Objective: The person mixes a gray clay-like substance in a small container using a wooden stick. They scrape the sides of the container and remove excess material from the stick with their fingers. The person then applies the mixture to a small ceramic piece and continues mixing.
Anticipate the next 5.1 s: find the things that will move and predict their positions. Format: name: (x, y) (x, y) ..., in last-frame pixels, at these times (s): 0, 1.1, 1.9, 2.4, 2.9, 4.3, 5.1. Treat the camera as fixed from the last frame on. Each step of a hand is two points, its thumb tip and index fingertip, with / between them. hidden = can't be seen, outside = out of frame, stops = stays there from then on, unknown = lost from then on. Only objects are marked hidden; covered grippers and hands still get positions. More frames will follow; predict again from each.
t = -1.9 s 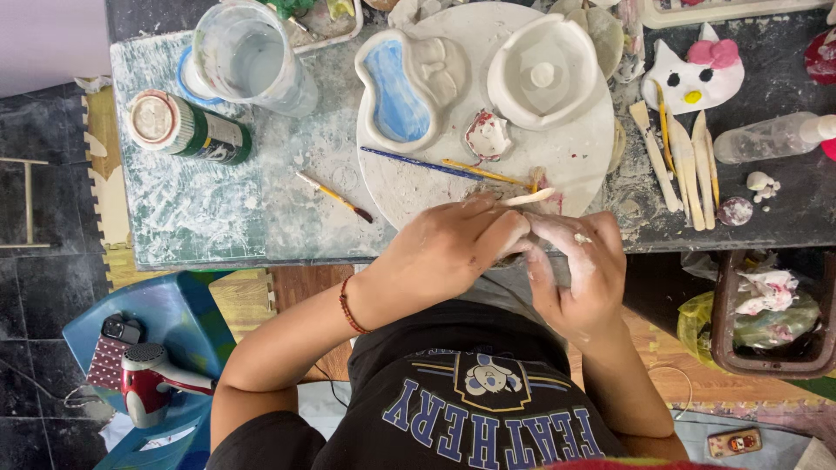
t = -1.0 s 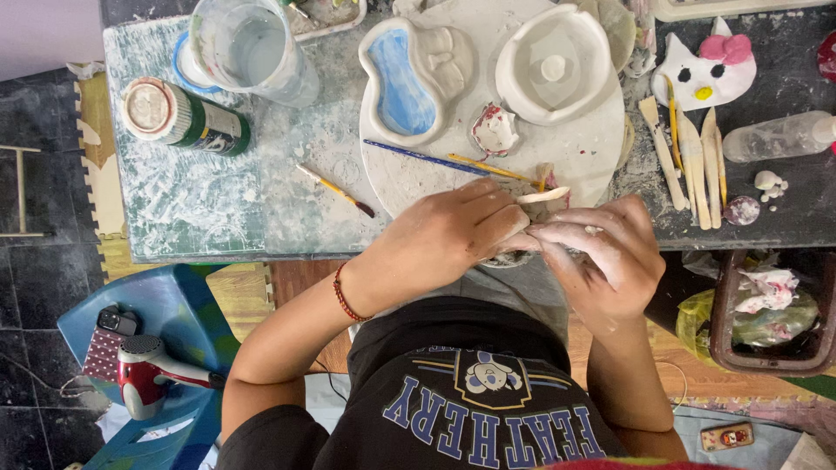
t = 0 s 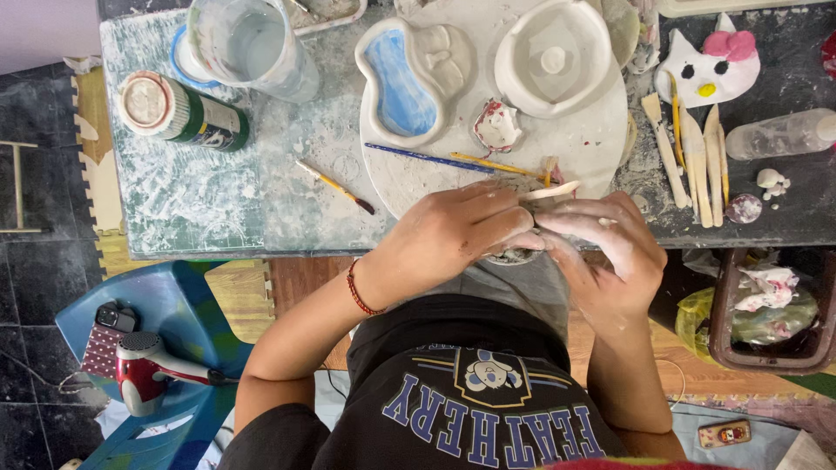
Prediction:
left hand: (528, 255)/(519, 226) (490, 241)/(488, 221) (484, 231)/(482, 211) (496, 249)/(497, 225) (500, 265)/(508, 240) (480, 256)/(505, 224) (498, 259)/(520, 221)
right hand: (541, 236)/(555, 219) (539, 229)/(547, 215) (529, 229)/(535, 220) (523, 239)/(530, 219) (523, 253)/(532, 243) (526, 238)/(537, 220) (537, 232)/(540, 217)

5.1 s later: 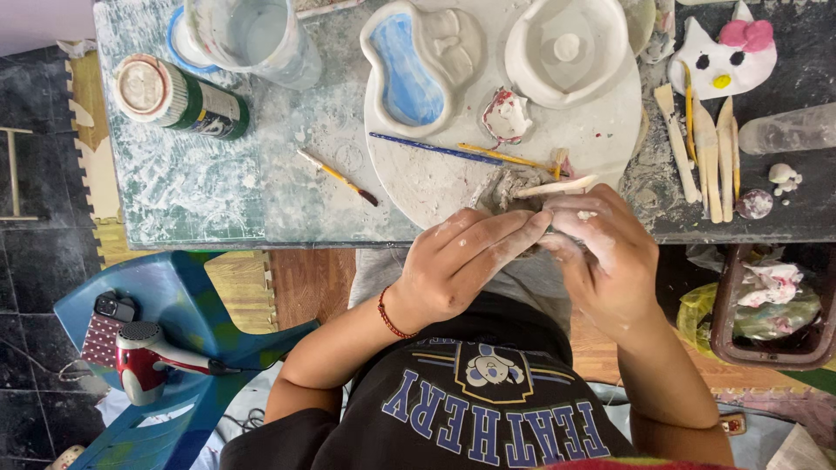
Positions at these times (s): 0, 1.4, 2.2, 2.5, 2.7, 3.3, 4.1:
left hand: (507, 255)/(532, 215) (513, 226)/(513, 207) (517, 249)/(530, 226) (521, 253)/(533, 224) (518, 257)/(535, 228) (523, 258)/(534, 228) (526, 260)/(539, 233)
right hand: (547, 227)/(551, 212) (513, 236)/(563, 232) (544, 242)/(554, 222) (547, 251)/(554, 228) (548, 254)/(556, 231) (552, 252)/(557, 234) (547, 238)/(573, 231)

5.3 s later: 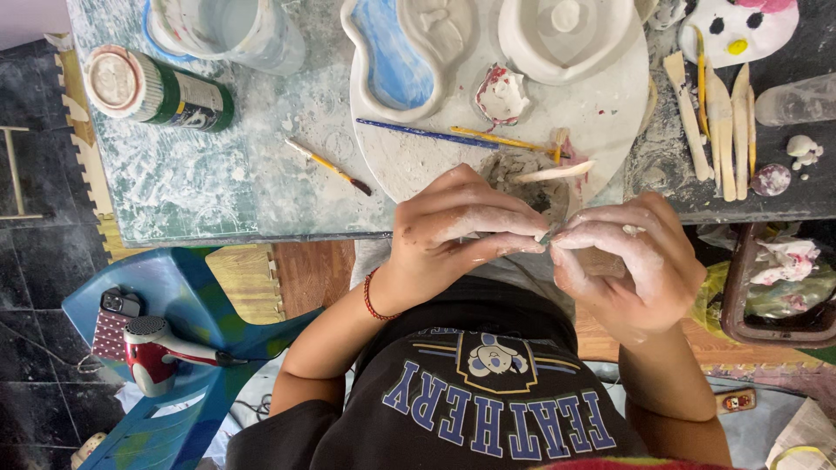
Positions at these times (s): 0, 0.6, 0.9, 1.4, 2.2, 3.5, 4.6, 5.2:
left hand: (529, 253)/(535, 228) (549, 261)/(557, 234) (633, 295)/(642, 275) (736, 227)/(737, 217) (648, 283)/(656, 278) (533, 216)/(531, 192) (557, 216)/(549, 222) (548, 223)/(549, 206)
right hand: (552, 232)/(575, 225) (603, 241)/(629, 238) (745, 250)/(758, 250) outside (663, 292)/(683, 280) (533, 205)/(579, 210) (549, 233)/(571, 229) (562, 210)/(582, 202)

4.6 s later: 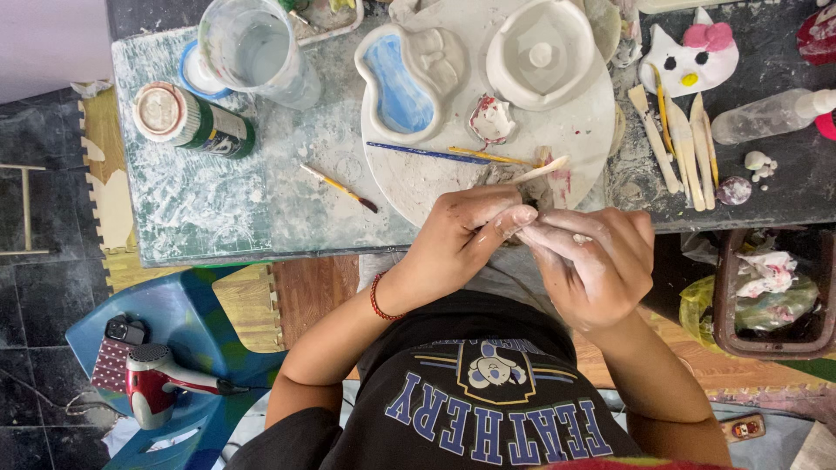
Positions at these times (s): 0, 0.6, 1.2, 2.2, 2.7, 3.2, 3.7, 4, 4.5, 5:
left hand: (528, 215)/(523, 222) (519, 219)/(519, 205) (513, 219)/(498, 214) (448, 173)/(448, 162) (458, 156)/(451, 136) (499, 230)/(505, 205) (483, 256)/(521, 224) (498, 251)/(521, 222) (516, 231)/(513, 213) (491, 231)/(524, 199)
right hand: (522, 231)/(539, 225) (534, 213)/(549, 203) (519, 212)/(537, 208) (546, 215)/(560, 201) (540, 227)/(543, 212) (526, 239)/(537, 219) (541, 233)/(546, 219) (538, 233)/(547, 221) (536, 225)/(548, 212) (537, 219)/(543, 204)

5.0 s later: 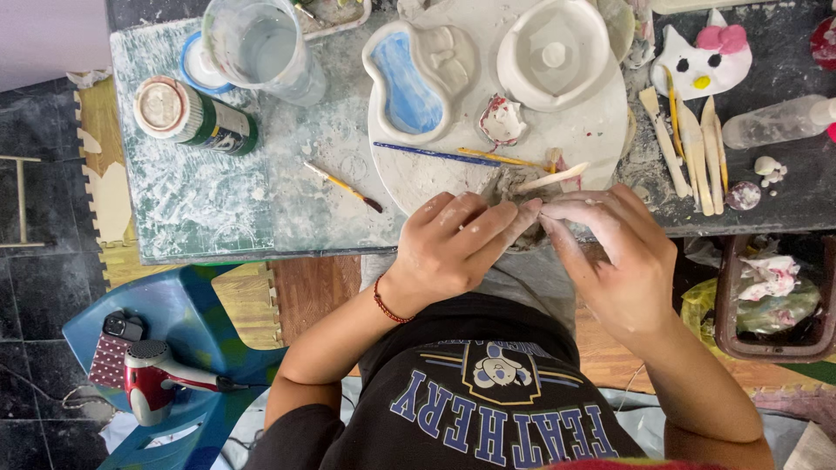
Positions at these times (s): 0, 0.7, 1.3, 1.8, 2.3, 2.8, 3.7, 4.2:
left hand: (499, 230)/(535, 198) (506, 240)/(533, 200) (507, 232)/(527, 196) (512, 224)/(523, 196) (525, 235)/(533, 219) (530, 234)/(543, 212) (499, 156)/(491, 98) (496, 131)/(503, 95)
right hand: (547, 218)/(553, 203) (551, 214)/(559, 203) (543, 215)/(552, 208) (539, 215)/(554, 214) (546, 229)/(558, 207) (551, 231)/(563, 225) (547, 229)/(562, 214) (550, 147)/(558, 130)

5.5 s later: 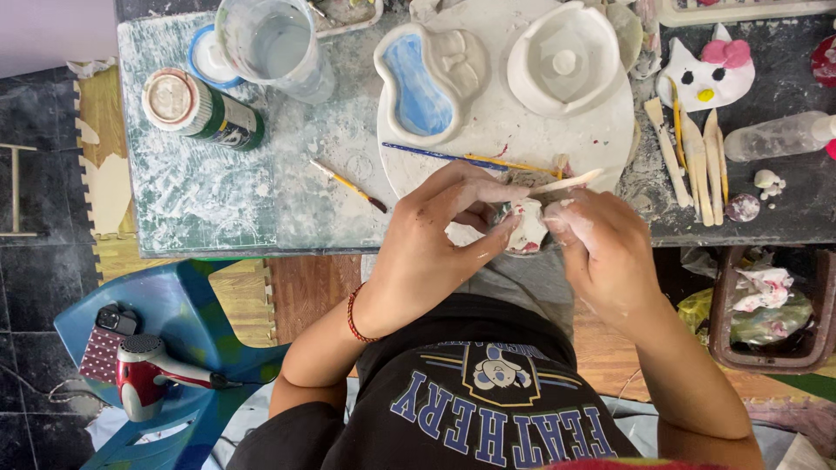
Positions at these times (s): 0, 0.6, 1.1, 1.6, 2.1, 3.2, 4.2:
small white ceramic piece with red stains: (522, 225) (506, 210) (504, 208) (504, 208) (506, 212) (525, 234) (507, 230)
left hand: (515, 224)/(519, 188) (496, 212)/(497, 172) (495, 208)/(497, 171) (493, 209)/(495, 171) (494, 213)/(495, 175) (519, 235)/(525, 176) (499, 225)/(487, 189)
right hand: (554, 222)/(557, 216) (545, 213)/(558, 212) (535, 215)/(562, 220) (547, 218)/(558, 211) (544, 221)/(562, 229) (531, 232)/(548, 219) (549, 219)/(561, 207)

